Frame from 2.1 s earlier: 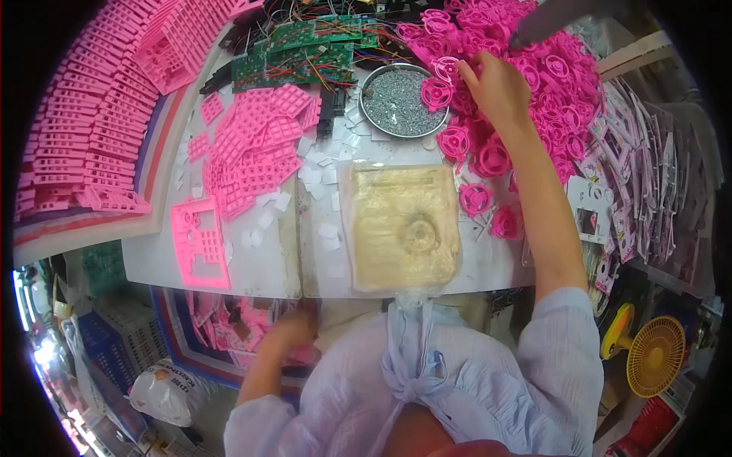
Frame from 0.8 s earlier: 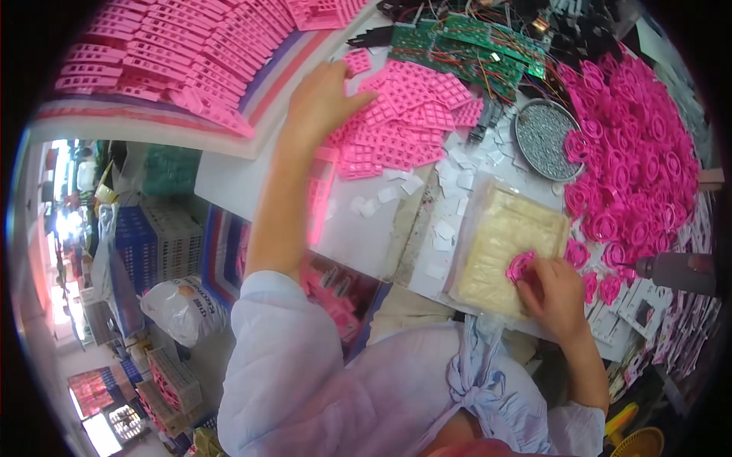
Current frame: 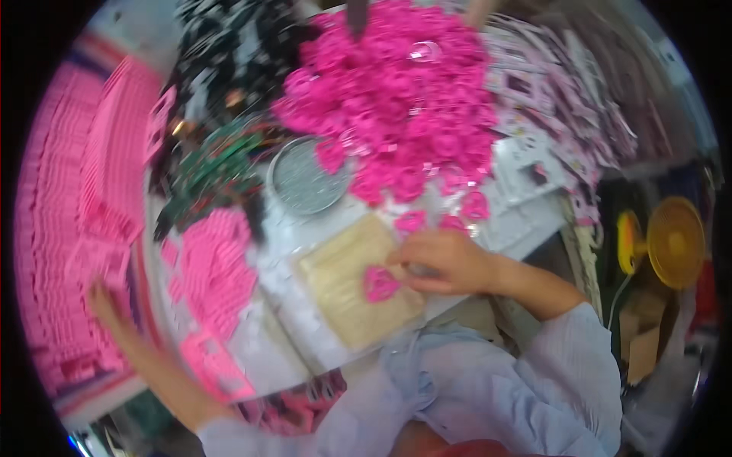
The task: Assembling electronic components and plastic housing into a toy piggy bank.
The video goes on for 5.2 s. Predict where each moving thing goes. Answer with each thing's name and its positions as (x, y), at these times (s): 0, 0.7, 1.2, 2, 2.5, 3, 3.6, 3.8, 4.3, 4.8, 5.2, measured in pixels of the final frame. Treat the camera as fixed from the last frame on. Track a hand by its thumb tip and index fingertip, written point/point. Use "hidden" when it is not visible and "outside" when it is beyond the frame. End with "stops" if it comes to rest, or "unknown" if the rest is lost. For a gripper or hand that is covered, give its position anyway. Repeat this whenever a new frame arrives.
pink plastic housing panel: (97, 265) (280, 274) (318, 278) (302, 308) (309, 306) (314, 300) (309, 297) (287, 285) (290, 278) (349, 282) (356, 291)
printed cartoon faceplate card: hidden (573, 64) (359, 318) (313, 307) (318, 308) (322, 307) (320, 297) (299, 287) (301, 282) hidden hidden
left hand: (119, 249)/(114, 247) (283, 330)/(260, 305) (405, 327)/(366, 299) (332, 311)/(232, 292) (334, 312)/(246, 283) (340, 312)/(258, 280) (263, 289)/(248, 270) (237, 289)/(246, 272) (255, 304)/(277, 302) (296, 317)/(295, 298) (338, 342)/(346, 312)
right hand: (411, 279)/(402, 259) (588, 59)/(589, 58) (423, 409)/(398, 325) (334, 311)/(309, 251) (333, 328)/(305, 257) (335, 319)/(307, 252) (343, 303)/(312, 270) (363, 307)/(335, 269) (372, 301)/(352, 271) (400, 249)/(375, 230) (398, 280)/(369, 243)

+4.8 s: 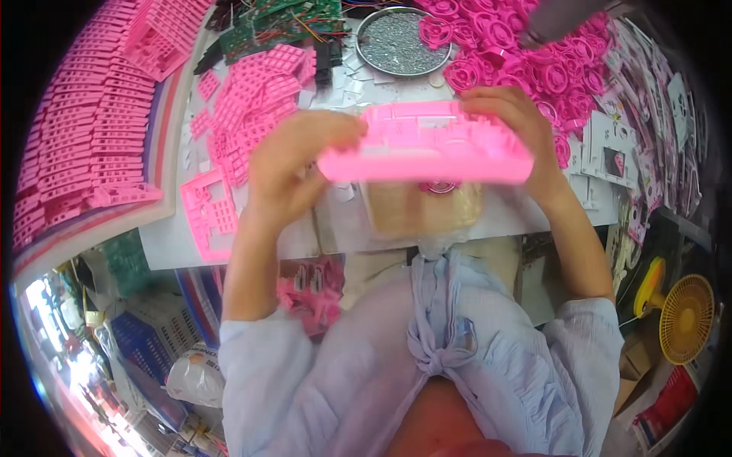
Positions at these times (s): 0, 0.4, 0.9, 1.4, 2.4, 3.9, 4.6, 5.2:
pink plastic housing panel: (426, 144) (417, 168) (415, 163) (418, 160) stops
small white plastic disc: hidden hidden hidden hidden (452, 191) (436, 174) stops
grey electric screwdriver: (563, 17) (563, 17) (563, 17) (563, 17) hidden (497, 26) (611, 187) (583, 183)
left hand: (345, 161)/(354, 137) (370, 220)/(394, 187) (410, 235)/(425, 195) (420, 232)/(441, 197) (438, 215)/(435, 197) (418, 44)/(402, 40) (441, 193)/(442, 184) (431, 205)/(430, 195)
right hand: (479, 146)/(464, 113) (458, 182)/(446, 128) (542, 182)/(546, 163) (546, 178)/(551, 167) (460, 190)/(460, 179) outside (552, 219)/(524, 139) (453, 182)/(461, 152)

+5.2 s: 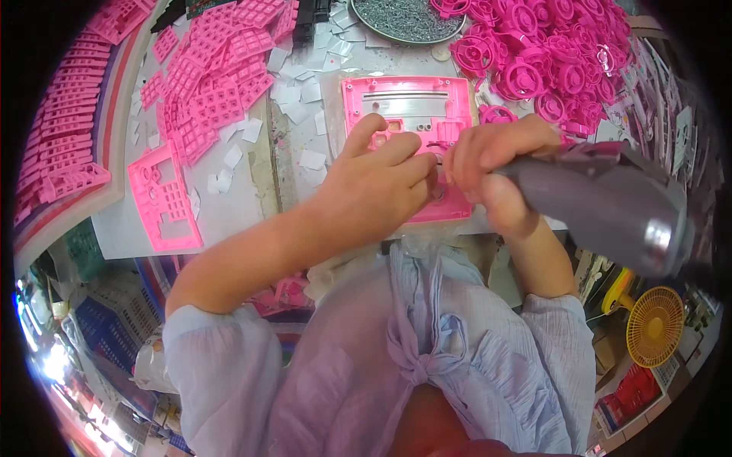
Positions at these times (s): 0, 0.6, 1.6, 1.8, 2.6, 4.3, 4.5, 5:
grey electric screwdriver: (595, 200) (653, 113) hidden hidden hidden hidden hidden hidden
pink button keypad: hidden (270, 15) (398, 167) (381, 148) hidden (380, 149) stops
brown-backed circuit board with wires: hidden hidden hidden hidden hidden outside outside (249, 79)
left hand: (418, 196)/(419, 184) (293, 27)/(281, 16) (345, 187)/(356, 164) (364, 193)/(378, 172) outside (132, 31)/(107, 24) (175, 16)/outside (231, 103)/(256, 47)
right hand: (471, 188)/(482, 150) (628, 115)/(589, 27) (410, 154)/(408, 137) (391, 137)/(394, 116) (390, 234)/(372, 144) outside outside (450, 4)/outside

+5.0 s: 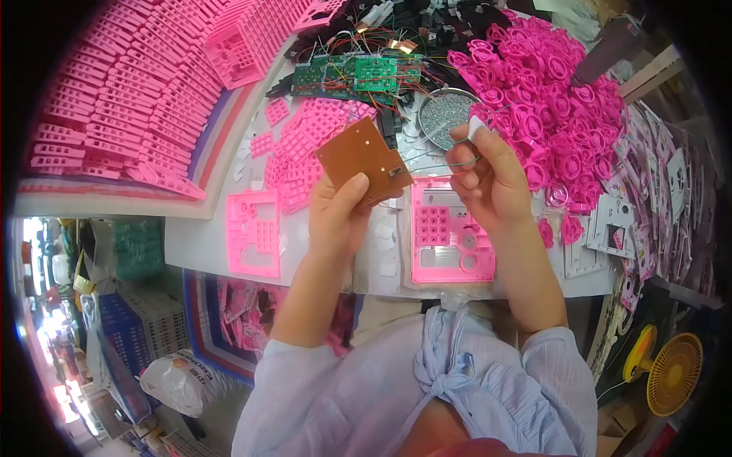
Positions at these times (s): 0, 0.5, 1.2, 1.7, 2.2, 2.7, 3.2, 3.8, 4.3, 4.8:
grey electric screwdriver: (606, 49) (606, 49) (606, 49) (606, 49) (606, 49) (606, 49) (560, 115) (544, 108) (553, 194) (538, 190)
brown-backed circuit board with wires: (364, 163) (363, 182) (457, 258) (441, 226) (438, 222) (442, 227) stops
left hand: (354, 175)/(368, 144) (365, 199)/(378, 191) (433, 306)/(447, 276) (394, 311)/(404, 272) (433, 285)/(434, 242) (433, 284)/(438, 245) (456, 182)/(451, 170) (462, 106)/(455, 105) (453, 230)/(458, 222) (451, 238)/(455, 229)
right hand: (474, 131)/(447, 129) (528, 187)/(527, 163) (462, 264)/(449, 236) (440, 221)/(437, 198) (449, 256)/(445, 222) (448, 268)/(447, 229) (597, 87)/(574, 63) (521, 99)/(524, 72) (559, 227)/(555, 185) (529, 211)/(524, 178)

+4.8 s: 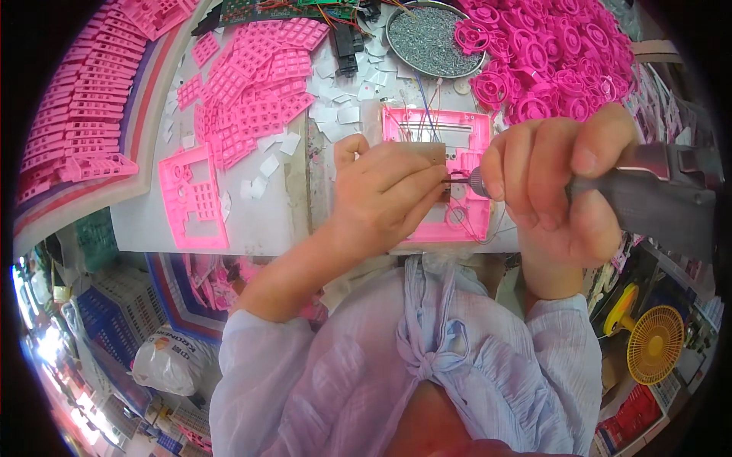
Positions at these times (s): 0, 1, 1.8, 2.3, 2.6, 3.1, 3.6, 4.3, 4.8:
grey electric screwdriver: (629, 197) (606, 189) (572, 200) (560, 238) (595, 198) (580, 187) (546, 138) hidden hidden
left hand: (433, 188)/(439, 179) (426, 183)/(424, 181) (428, 40)/(422, 41) (429, 30)/(421, 32) (407, 185)/(410, 176) (407, 196)/(395, 184) (375, 252)/(370, 245) (405, 229)/(405, 217) (408, 204)/(404, 197)
right hand: (590, 209)/(583, 147) (550, 207)/(530, 142) (474, 214)/(472, 171) (421, 240)/(432, 219) (532, 237)/(508, 178) (457, 208)/(457, 154) (383, 162)/(404, 138) (460, 208)/(450, 188) (431, 207)/(428, 191)

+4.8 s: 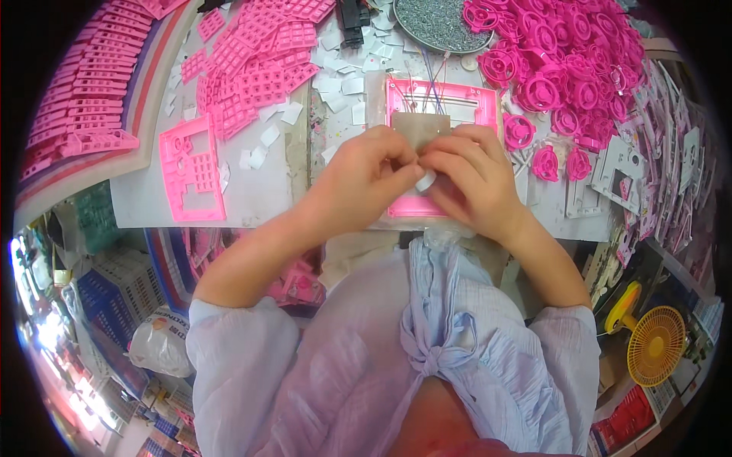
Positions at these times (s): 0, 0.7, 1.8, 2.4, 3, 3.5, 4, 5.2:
left hand: (410, 176)/(407, 170) (410, 171)/(407, 162) (403, 170)/(407, 162) (408, 171)/(409, 163) (409, 171)/(413, 160) (408, 180)/(416, 168) (363, 186)/(363, 168) (417, 173)/(419, 168)
right hand: (435, 181)/(432, 163) (428, 167)/(429, 159) (433, 162)/(434, 158) (433, 163)/(433, 148) (425, 196)/(425, 187) (427, 204)/(423, 188) (429, 207)/(421, 183) (452, 182)/(451, 159)

